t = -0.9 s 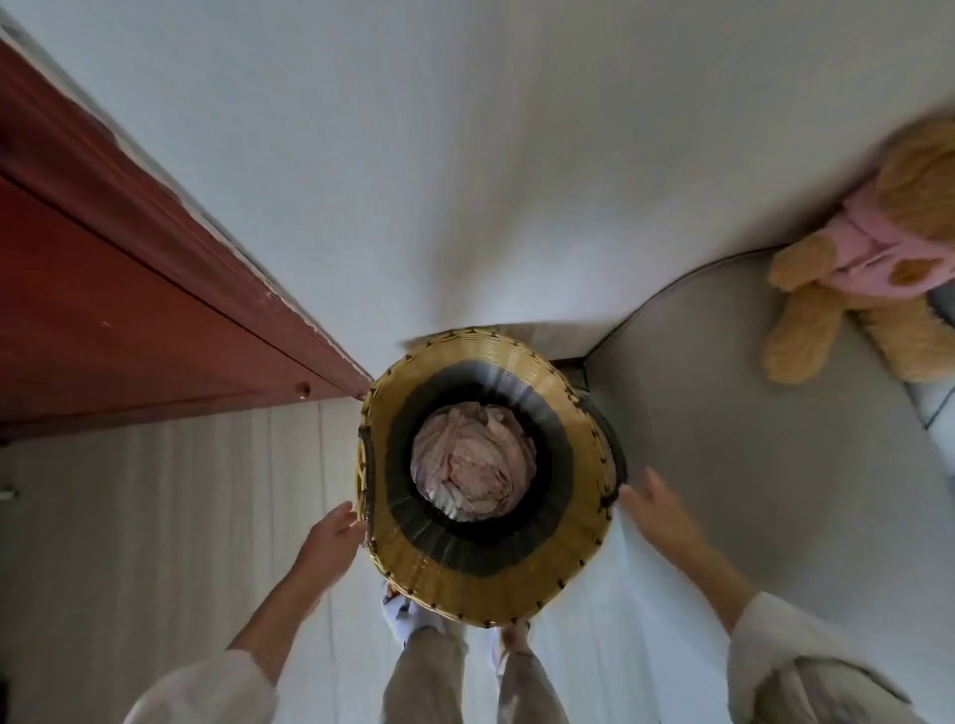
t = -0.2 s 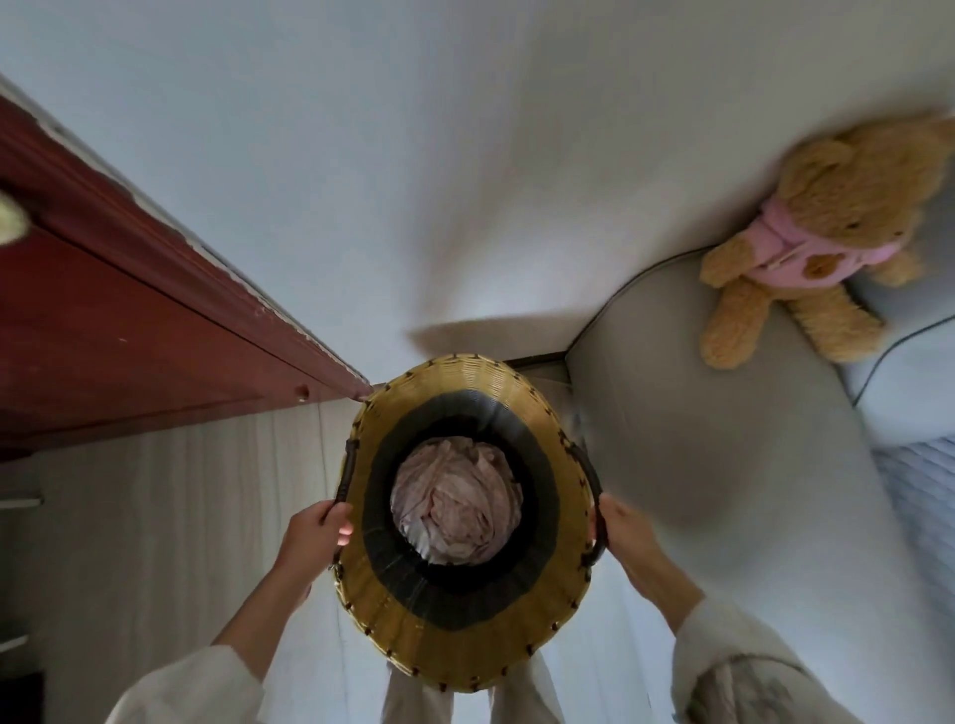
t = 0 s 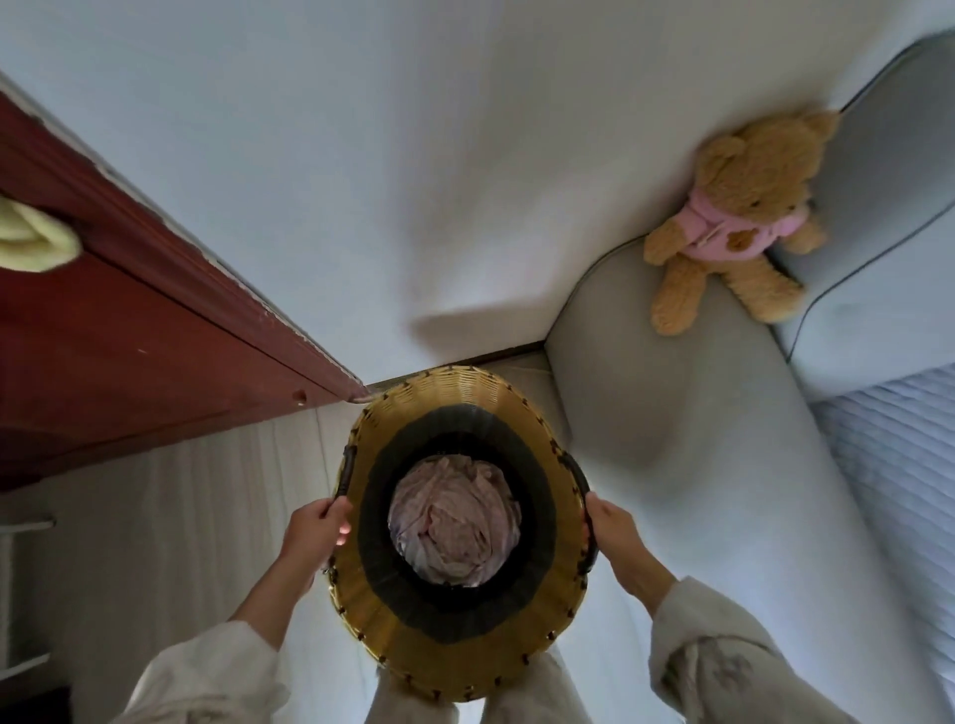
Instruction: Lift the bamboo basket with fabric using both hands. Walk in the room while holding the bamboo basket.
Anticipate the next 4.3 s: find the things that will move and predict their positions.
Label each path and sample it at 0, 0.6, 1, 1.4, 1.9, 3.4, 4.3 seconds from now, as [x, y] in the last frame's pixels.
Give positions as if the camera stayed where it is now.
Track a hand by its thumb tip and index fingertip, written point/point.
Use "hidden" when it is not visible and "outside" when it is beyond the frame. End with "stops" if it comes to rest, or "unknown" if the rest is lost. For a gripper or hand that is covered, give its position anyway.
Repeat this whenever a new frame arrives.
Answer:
woven bamboo basket with pink fabric: [460, 531] [476, 693] outside outside outside hidden hidden
left hand: [344, 498]/[355, 510] [354, 583]/[348, 620] outside outside outside outside unknown
right hand: [591, 491]/[575, 518] outside outside outside outside unknown

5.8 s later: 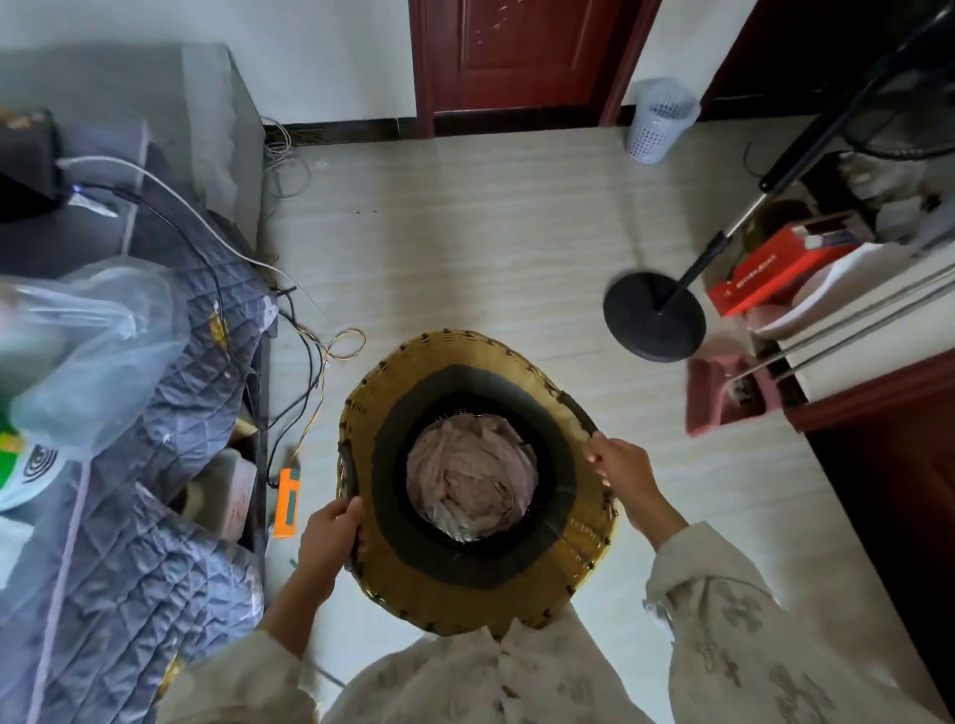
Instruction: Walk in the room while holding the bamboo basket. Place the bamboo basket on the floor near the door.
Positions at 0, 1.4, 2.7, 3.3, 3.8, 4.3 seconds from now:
woven bamboo basket with pink fabric: [475, 481] [417, 95] outside [358, 6] [364, 41] [364, 47]
left hand: [357, 501]/[363, 527] [342, 121]/[350, 128] outside [303, 10]/[308, 5] [317, 44]/[320, 52] [319, 49]/[319, 60]
right hand: [594, 433]/[585, 462] [488, 64]/[484, 71] outside outside/[413, 3] [416, 37]/[411, 43] [411, 43]/[408, 51]

